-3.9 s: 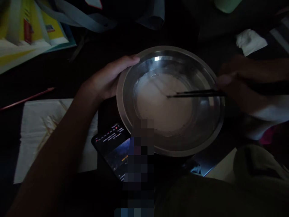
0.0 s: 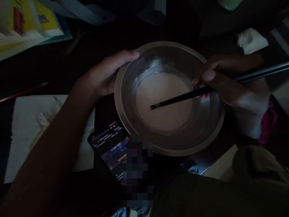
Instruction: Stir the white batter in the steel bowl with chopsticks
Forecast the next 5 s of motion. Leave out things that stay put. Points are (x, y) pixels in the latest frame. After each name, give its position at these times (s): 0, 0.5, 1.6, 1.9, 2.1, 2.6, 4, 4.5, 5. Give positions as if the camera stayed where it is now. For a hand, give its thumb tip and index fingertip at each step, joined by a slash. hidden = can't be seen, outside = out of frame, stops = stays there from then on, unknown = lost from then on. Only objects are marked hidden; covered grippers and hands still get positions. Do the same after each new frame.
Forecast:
pair of black chopsticks with gold ends: (207, 90) (216, 77) (229, 74) (217, 91) (236, 71) (225, 81) (218, 92) (219, 92) (223, 98)
left hand: (136, 57)/(150, 57) (137, 56)/(144, 65) (138, 56)/(146, 60) (139, 57)/(149, 57) (139, 57)/(149, 57) (140, 56)/(149, 57) (138, 57)/(148, 59) (137, 56)/(146, 59) (135, 58)/(144, 62)
right hand: (206, 72)/(206, 87) (210, 73)/(214, 83) (222, 69)/(219, 80) (198, 97)/(197, 98) (208, 74)/(211, 81) (201, 83)/(203, 87) (197, 98)/(195, 96) (197, 100)/(195, 97) (201, 108)/(198, 104)

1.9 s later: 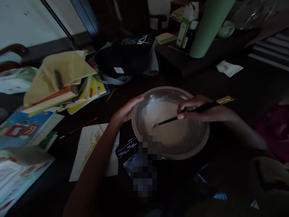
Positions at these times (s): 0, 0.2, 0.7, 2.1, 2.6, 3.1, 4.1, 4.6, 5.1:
pair of black chopsticks with gold ends: (191, 112) (197, 100) (194, 106) (192, 113) (192, 113) (195, 116) (188, 118) (187, 119) (186, 121)
left hand: (145, 98)/(151, 97) (145, 99)/(151, 97) (145, 98)/(151, 97) (145, 99)/(150, 98) (144, 98)/(149, 99) (143, 98)/(148, 99) (144, 98)/(149, 102) (144, 97)/(146, 103) (143, 97)/(151, 100)
right hand: (180, 117)/(181, 117) (183, 103)/(188, 106) (180, 109)/(184, 110) (180, 118)/(180, 116) (181, 119)/(180, 117) (185, 123)/(183, 121) (186, 120)/(187, 118) (183, 122)/(184, 121) (185, 125)/(182, 123)

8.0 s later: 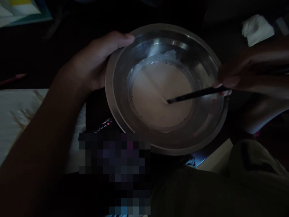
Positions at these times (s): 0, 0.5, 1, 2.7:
pair of black chopsticks with gold ends: (226, 88) (224, 76) (220, 74) hidden
right hand: (224, 86)/(214, 91) (220, 76)/(209, 79) (222, 70)/(210, 75) unknown

